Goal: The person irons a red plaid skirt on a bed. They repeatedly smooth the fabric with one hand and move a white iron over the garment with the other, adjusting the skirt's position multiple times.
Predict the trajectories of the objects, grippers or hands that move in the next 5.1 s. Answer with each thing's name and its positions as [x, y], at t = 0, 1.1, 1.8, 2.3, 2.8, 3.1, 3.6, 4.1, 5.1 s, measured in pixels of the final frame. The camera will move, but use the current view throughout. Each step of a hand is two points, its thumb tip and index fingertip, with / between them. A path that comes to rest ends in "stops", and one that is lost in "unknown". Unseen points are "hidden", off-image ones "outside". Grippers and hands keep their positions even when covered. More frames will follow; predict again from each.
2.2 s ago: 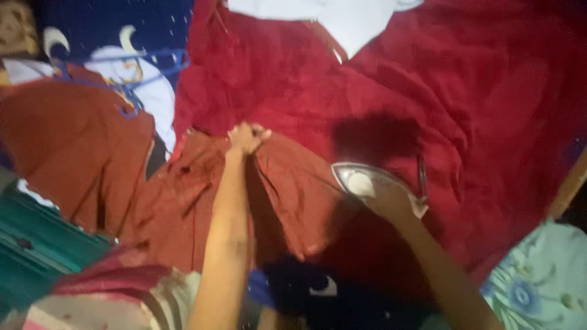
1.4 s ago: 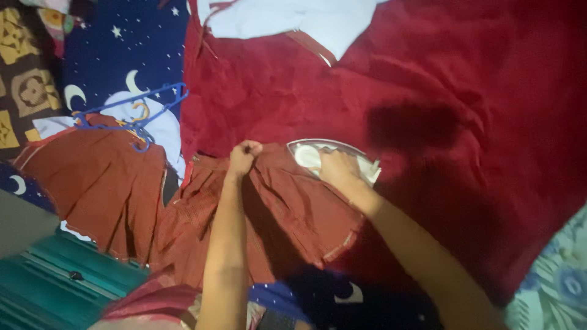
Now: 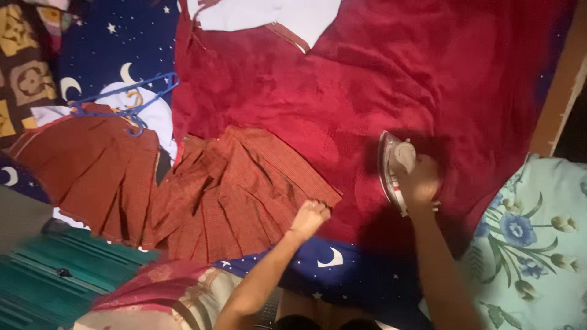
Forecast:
red plaid pleated skirt: [240, 194] [241, 121] [264, 131] [268, 122] [265, 123] [262, 119] [259, 118] [264, 102] [272, 105]
white clothes iron: [404, 172] [411, 185] [411, 185] [411, 185] [411, 185] [411, 185] [411, 185] [411, 185] [406, 190]
left hand: [328, 217]/[327, 216] [161, 102]/[156, 90] [247, 186]/[248, 181] [245, 173]/[245, 168] [251, 176]/[247, 170] [249, 179]/[245, 172] [276, 175]/[274, 166] [224, 104]/[222, 97] [255, 171]/[253, 161]
right hand: [393, 164]/[418, 159] [384, 157]/[388, 147] [335, 208]/[334, 194] [339, 181]/[338, 174] [339, 143]/[341, 143] [341, 166]/[340, 163] [324, 156]/[327, 154] [342, 85]/[346, 86] [381, 192]/[393, 186]

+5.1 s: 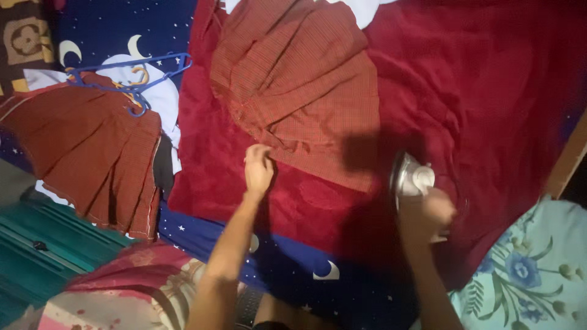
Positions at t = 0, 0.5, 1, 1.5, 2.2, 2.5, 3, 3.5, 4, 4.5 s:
red plaid pleated skirt: [301, 92] [293, 83] [289, 76] [289, 78] [292, 69] [292, 67] [307, 77] [303, 84] [299, 92] [235, 279]
white clothes iron: [417, 194] [390, 194] [312, 162] [331, 168] [322, 163] [331, 167] [389, 192] [440, 194] [444, 207] [444, 207]
left hand: [267, 157]/[267, 147] [257, 137]/[262, 135] [243, 148]/[239, 144] [248, 141]/[244, 143] [252, 139]/[251, 141] [248, 139]/[251, 141] [255, 139]/[251, 132] [282, 146]/[281, 142] [275, 153]/[273, 149] [175, 273]/[173, 259]
right hand: [397, 195]/[410, 190] [375, 199]/[391, 187] [289, 168]/[299, 150] [311, 173]/[321, 157] [297, 170]/[310, 159] [311, 173]/[324, 162] [375, 190]/[390, 185] [437, 182]/[449, 200] [338, 157]/[336, 159] [293, 293]/[293, 288]

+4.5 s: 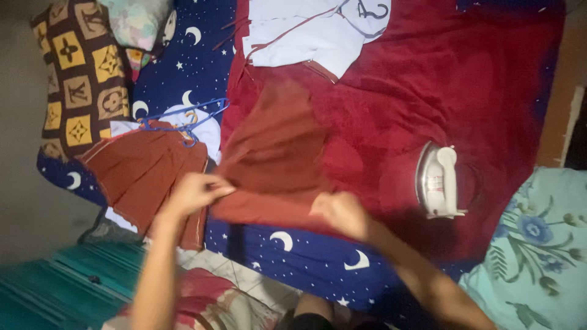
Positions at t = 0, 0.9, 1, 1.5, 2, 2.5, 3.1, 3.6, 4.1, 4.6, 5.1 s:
red plaid pleated skirt: [275, 165] [280, 206] [280, 204] [283, 193] [277, 195] [274, 183] [273, 181] [276, 184] [277, 184] [281, 204] [281, 212]
white clothes iron: [439, 181] [439, 181] [432, 181] [402, 189] [348, 177] [338, 174] [372, 189] [342, 178] [385, 194] [431, 190] [429, 193]
left hand: [231, 192]/[228, 189] [308, 153]/[303, 152] [308, 152]/[304, 151] [302, 149]/[297, 148] [300, 144]/[296, 147] [288, 157]/[288, 149] [277, 151]/[280, 149] [278, 151]/[279, 150] [280, 164]/[274, 156] [286, 202]/[289, 204] [298, 211]/[299, 213]
right hand: [315, 212]/[315, 211] [392, 186]/[395, 171] [415, 172]/[429, 158] [385, 174]/[398, 161] [326, 169]/[337, 153] [317, 166]/[324, 149] [349, 178]/[360, 165] [321, 167]/[333, 154] [366, 181]/[379, 169] [426, 176]/[446, 174] [319, 219]/[322, 216]

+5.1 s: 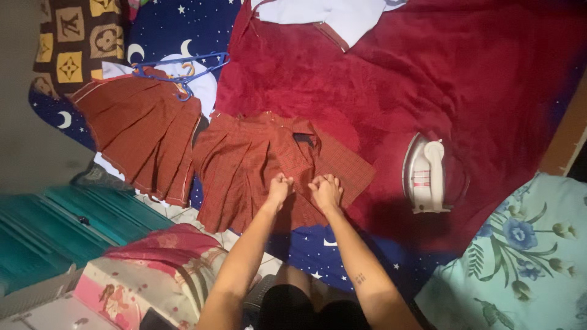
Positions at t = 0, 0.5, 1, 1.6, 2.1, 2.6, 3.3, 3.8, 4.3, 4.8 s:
red plaid pleated skirt: [275, 172] [282, 170] [286, 168] [284, 168] [282, 167] [329, 91] [296, 130] [303, 124] stops
left hand: [293, 175]/[294, 177] [305, 161]/[311, 156] [311, 142]/[308, 140] [294, 132]/[293, 128] [279, 117]/[276, 109] [242, 76]/[232, 64] [252, 141]/[247, 130] [267, 129]/[257, 133] [268, 140]/[257, 128] [267, 119]/[266, 118]
right hand: [313, 185]/[316, 182] [328, 199]/[339, 195] [363, 185]/[365, 179] [378, 189]/[374, 173] [391, 155]/[392, 148] [418, 156]/[432, 145] [351, 181]/[355, 175] [345, 148]/[360, 133] [355, 138]/[367, 123] [368, 114]/[372, 114]

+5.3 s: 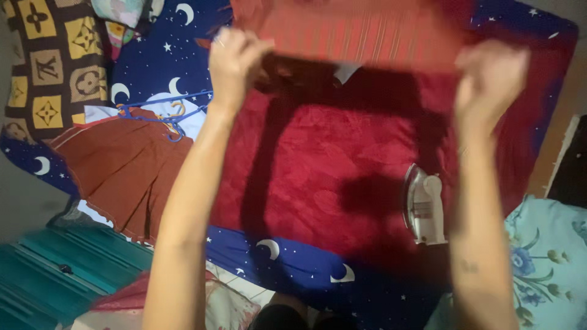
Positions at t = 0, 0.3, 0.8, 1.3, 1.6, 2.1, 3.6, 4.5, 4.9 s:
red plaid pleated skirt: [358, 37] [314, 107] [310, 127] [307, 121] [305, 117] [309, 117] [312, 121] [264, 241] [280, 257]
white clothes iron: [425, 205] [425, 205] [424, 207] [385, 209] [343, 194] [336, 195] [439, 209] stops
left hand: [260, 54]/[268, 46] [291, 151]/[287, 147] [278, 172]/[272, 175] [279, 173]/[278, 173] [274, 173]/[270, 170] [282, 169]/[273, 172] [296, 161]/[296, 158] [212, 234]/[211, 226] [291, 187]/[284, 178]
right hand: [475, 76]/[465, 72] [389, 187]/[392, 191] [422, 194]/[438, 196] [373, 211]/[380, 202] [323, 193]/[332, 180] [314, 193]/[327, 184] [352, 187]/[363, 178] [324, 270]/[324, 268] [358, 238]/[356, 237]

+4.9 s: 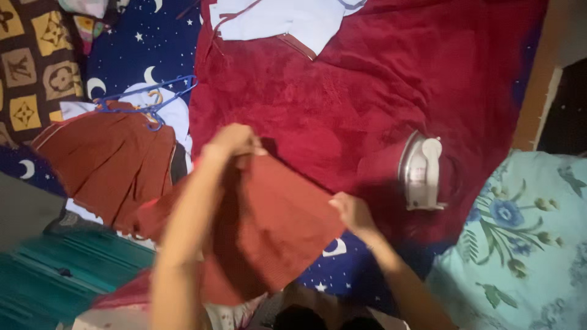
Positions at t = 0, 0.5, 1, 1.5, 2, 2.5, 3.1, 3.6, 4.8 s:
red plaid pleated skirt: [257, 225] [270, 199] [263, 196] [262, 194] [260, 195] [267, 195] [269, 199] [265, 196] [265, 187]
white clothes iron: [421, 171] [428, 182] [398, 205] [369, 191] [359, 183] [332, 165] [334, 170] [333, 169] [338, 172]
left hand: [262, 155]/[255, 148] [298, 143]/[292, 139] [301, 138]/[289, 139] [295, 142]/[292, 139] [293, 137]/[288, 135] [280, 129]/[273, 130] [275, 135]/[273, 133] [275, 136]/[272, 133] [277, 130]/[275, 123]
right hand: [333, 200]/[332, 200] [405, 162]/[429, 160] [381, 195]/[395, 190] [346, 180]/[359, 165] [337, 174]/[347, 161] [310, 154]/[323, 142] [312, 154]/[323, 139] [308, 156]/[322, 144] [319, 152]/[332, 142]

